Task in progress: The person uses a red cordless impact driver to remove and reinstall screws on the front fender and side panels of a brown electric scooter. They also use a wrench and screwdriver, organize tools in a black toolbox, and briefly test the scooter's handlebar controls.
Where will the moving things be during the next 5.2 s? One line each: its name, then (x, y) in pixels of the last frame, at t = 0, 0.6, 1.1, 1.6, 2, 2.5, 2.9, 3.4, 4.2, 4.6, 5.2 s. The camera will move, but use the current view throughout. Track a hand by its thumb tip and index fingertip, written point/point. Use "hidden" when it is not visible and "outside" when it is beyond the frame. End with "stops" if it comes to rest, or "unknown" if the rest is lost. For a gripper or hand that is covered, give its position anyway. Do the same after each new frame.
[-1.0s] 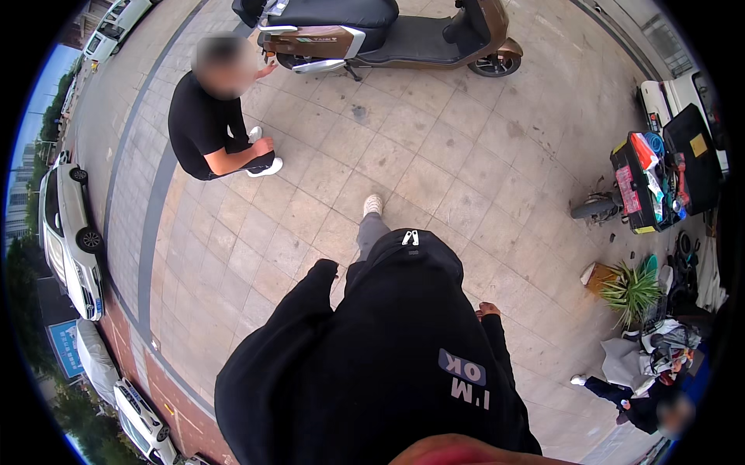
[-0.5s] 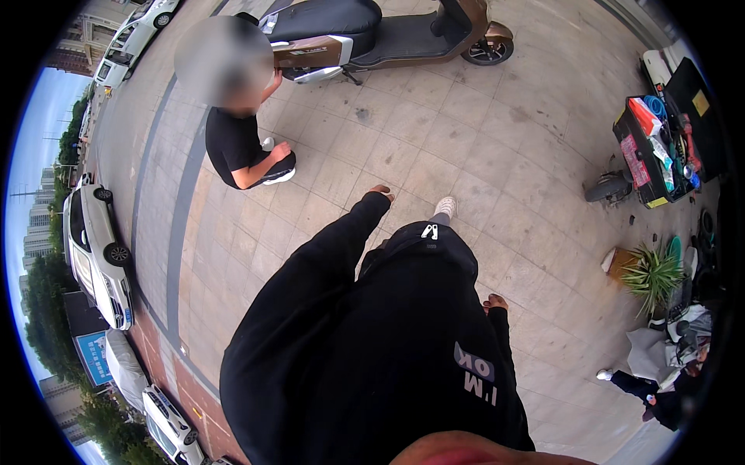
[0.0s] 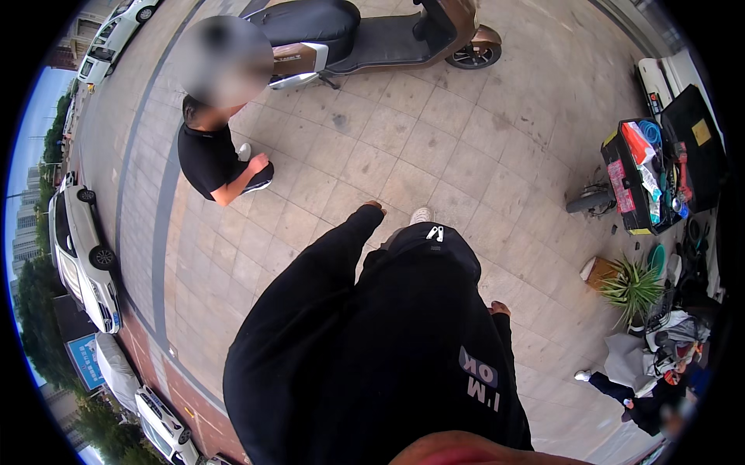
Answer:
left hand: (383, 211)/(378, 207) (396, 221)/(388, 217) unknown
right hand: (491, 299)/(490, 300) (503, 262)/(505, 261) (513, 247)/(506, 248) (520, 240)/(509, 240) (538, 237)/(520, 240) (536, 240)/(518, 247) (549, 251)/(535, 254) (587, 201)/(586, 196) (676, 217)/(679, 202) (676, 219)/(681, 200) (676, 224)/(683, 209)

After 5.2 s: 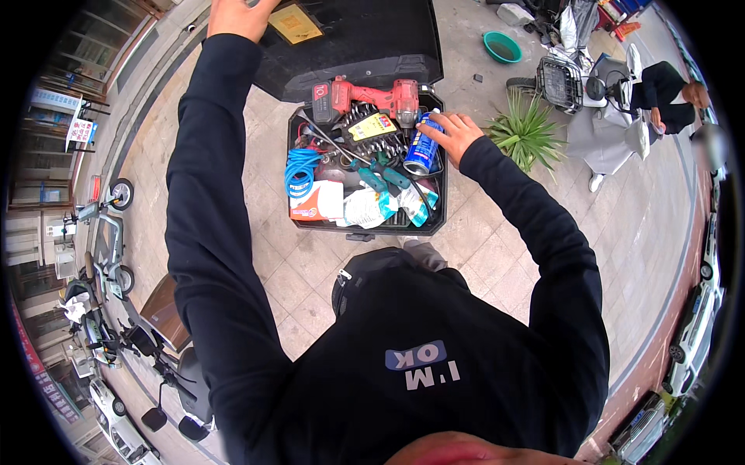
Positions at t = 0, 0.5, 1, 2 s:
left hand: outside outside (602, 189)/(612, 211) (617, 204)/(617, 198)
right hand: (449, 145)/(426, 126) (492, 254)/(507, 228) (580, 244)/(609, 223) (656, 239)/(658, 233)

